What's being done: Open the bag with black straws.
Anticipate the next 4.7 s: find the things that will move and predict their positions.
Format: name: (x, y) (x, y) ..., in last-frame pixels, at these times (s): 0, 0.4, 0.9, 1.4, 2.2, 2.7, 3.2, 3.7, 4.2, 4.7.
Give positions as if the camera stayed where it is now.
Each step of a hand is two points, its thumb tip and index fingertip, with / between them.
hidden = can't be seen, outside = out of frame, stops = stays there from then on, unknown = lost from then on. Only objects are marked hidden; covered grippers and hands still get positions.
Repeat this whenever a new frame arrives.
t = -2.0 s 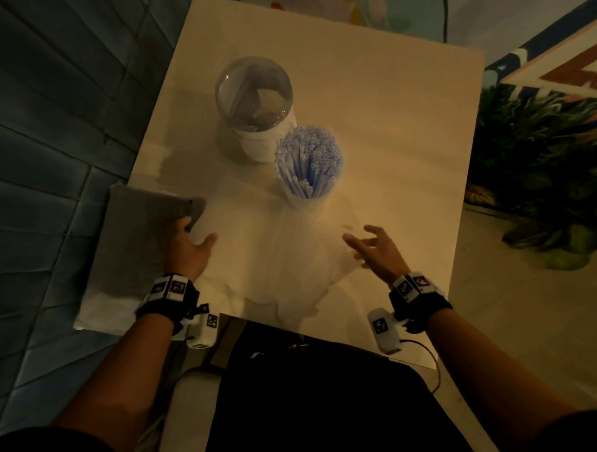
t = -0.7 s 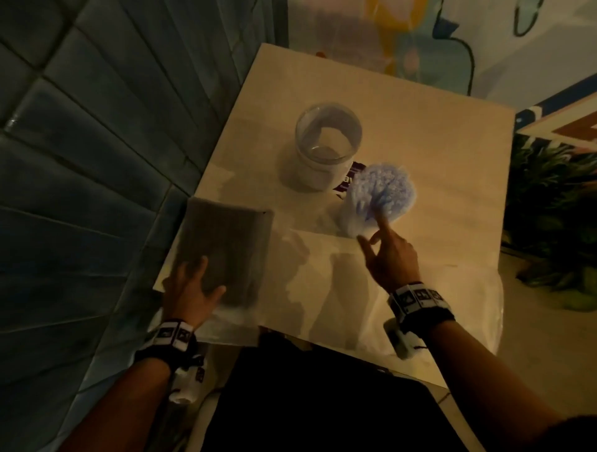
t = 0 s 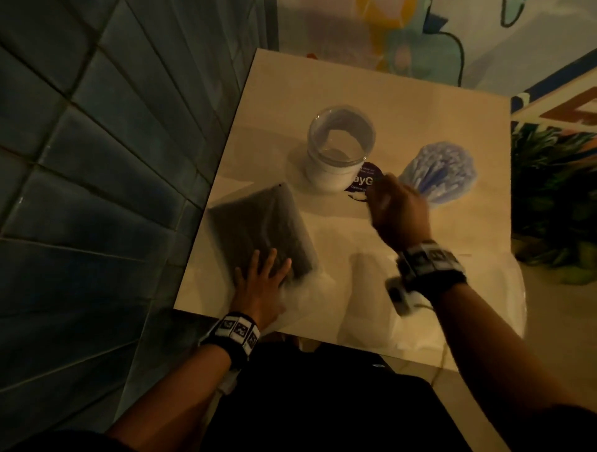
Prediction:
white cup: (339, 149) (340, 163) (341, 194) stops
plastic bag of black straws: (266, 247) (257, 259) (254, 257) (250, 257) (265, 290) (272, 295) (271, 291) (276, 287) (282, 288) (292, 295)
left hand: (291, 305)/(289, 258) (268, 298)/(279, 260) (255, 324)/(246, 330) (266, 336)/(269, 338) (247, 362)/(257, 377) (244, 375)/(249, 384) (302, 342)/(283, 339) (323, 309)/(318, 316) (321, 300)/(325, 301) (296, 280)/(303, 290)
right hand: (371, 191)/(374, 185) (341, 184)/(343, 179) (330, 247)/(335, 242) (274, 345)/(272, 330) (337, 313)/(338, 310) (356, 302)/(356, 298) (345, 306)/(340, 298) (348, 296)/(345, 290) (331, 308)/(326, 308) (347, 292)/(345, 296)

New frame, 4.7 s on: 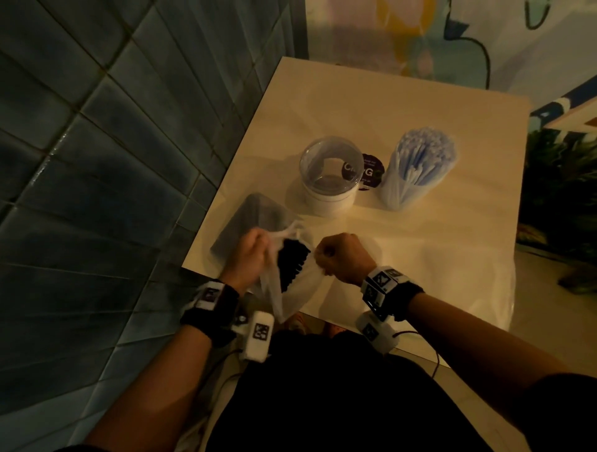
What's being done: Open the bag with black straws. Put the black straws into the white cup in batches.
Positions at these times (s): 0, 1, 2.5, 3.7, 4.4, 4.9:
plastic bag of black straws: (266, 250) (243, 250) (261, 247) (265, 246) stops
bunch of black straws: hidden hidden hidden (335, 250) (357, 253) (396, 130)
left hand: (270, 236)/(275, 246) (266, 229)/(256, 222) (270, 270)/(261, 219) stops
right hand: (318, 256)/(316, 260) (319, 247)/(318, 244) (301, 253)/(303, 246) (307, 240)/(305, 247) (370, 221)/(359, 229) (387, 70)/(382, 94)

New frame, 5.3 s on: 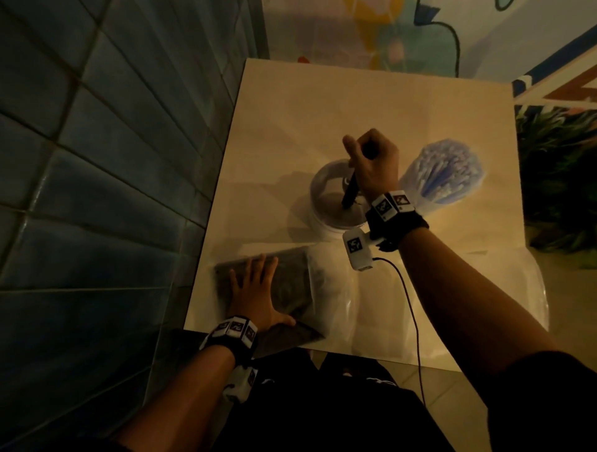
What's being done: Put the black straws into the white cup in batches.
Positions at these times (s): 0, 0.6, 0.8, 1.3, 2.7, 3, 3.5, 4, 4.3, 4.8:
bunch of black straws: (358, 177) (346, 198) (346, 198) (346, 198) (346, 198) (346, 198) (346, 198) (346, 198) (346, 198) hidden
bunch of black straws: hidden hidden hidden hidden (359, 273) (368, 271) (407, 250) (439, 131) (371, 183) (364, 189)
right hand: (348, 135)/(355, 154) (371, 268)/(367, 272) (334, 291)/(334, 285) (342, 297)/(337, 288) (338, 276)/(336, 286) (360, 262)/(354, 271) (417, 216)/(418, 239) (441, 92)/(440, 124) (370, 146)/(374, 161) (403, 239)/(398, 249)

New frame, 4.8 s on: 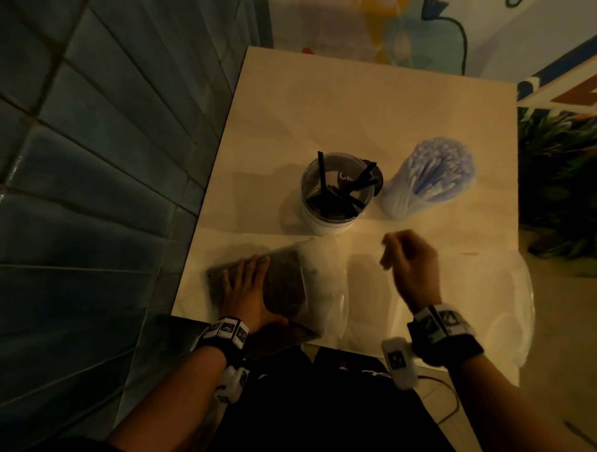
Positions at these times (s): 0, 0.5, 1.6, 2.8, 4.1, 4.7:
bunch of black straws: hidden hidden (351, 270) (417, 127) hidden hidden
right hand: (390, 236)/(384, 245) (317, 287)/(314, 286) (347, 272)/(360, 258) (411, 84)/(408, 111) (321, 282)/(320, 283) (309, 277)/(310, 279)

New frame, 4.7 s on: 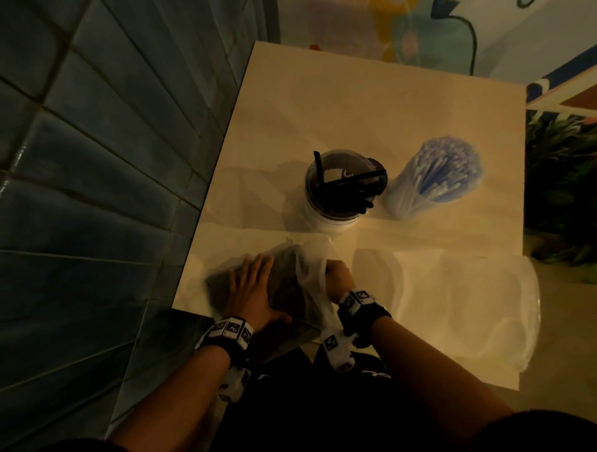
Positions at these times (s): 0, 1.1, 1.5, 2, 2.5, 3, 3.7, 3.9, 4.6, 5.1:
bunch of black straws: hidden (356, 262) (415, 238) (392, 148) hidden hidden hidden hidden hidden hidden
bunch of black straws: hidden hidden hidden hidden hidden hidden hidden (343, 278) (344, 268) (355, 272)
right hand: (310, 274)/(311, 276) (360, 247)/(356, 254) (421, 211)/(415, 220) (395, 124)/(395, 131) (384, 230)/(383, 241) (318, 295)/(321, 279) (313, 286)/(310, 282) (337, 272)/(337, 271) (329, 265)/(328, 276) (363, 256)/(361, 260)

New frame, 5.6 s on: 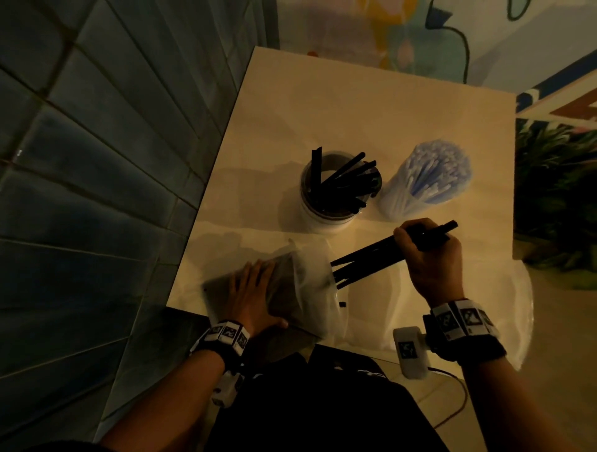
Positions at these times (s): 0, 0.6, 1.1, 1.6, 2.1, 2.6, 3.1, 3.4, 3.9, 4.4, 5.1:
bunch of black straws: (392, 252) (437, 232) (373, 244) (340, 220) (326, 214) (388, 181) (452, 134) (377, 177) (390, 202) (432, 154) (358, 159)
left hand: (288, 322)/(270, 261) (305, 314)/(278, 256) (334, 299)/(312, 215) (320, 254)/(319, 244) (332, 245)/(329, 228) (365, 238)/(363, 206) (271, 172)/(329, 191) (295, 183)/(353, 189) (337, 224)/(348, 240) (341, 223)/(297, 167) (352, 207)/(327, 162)
right hand: (399, 231)/(400, 233) (456, 207)/(458, 207) (370, 221)/(375, 220) (337, 195)/(364, 156) (339, 195)/(344, 153) (344, 176)/(346, 191) (402, 113)/(418, 116) (331, 165)/(341, 163) (347, 180)/(356, 190) (401, 133)/(410, 140) (353, 157)/(377, 136)

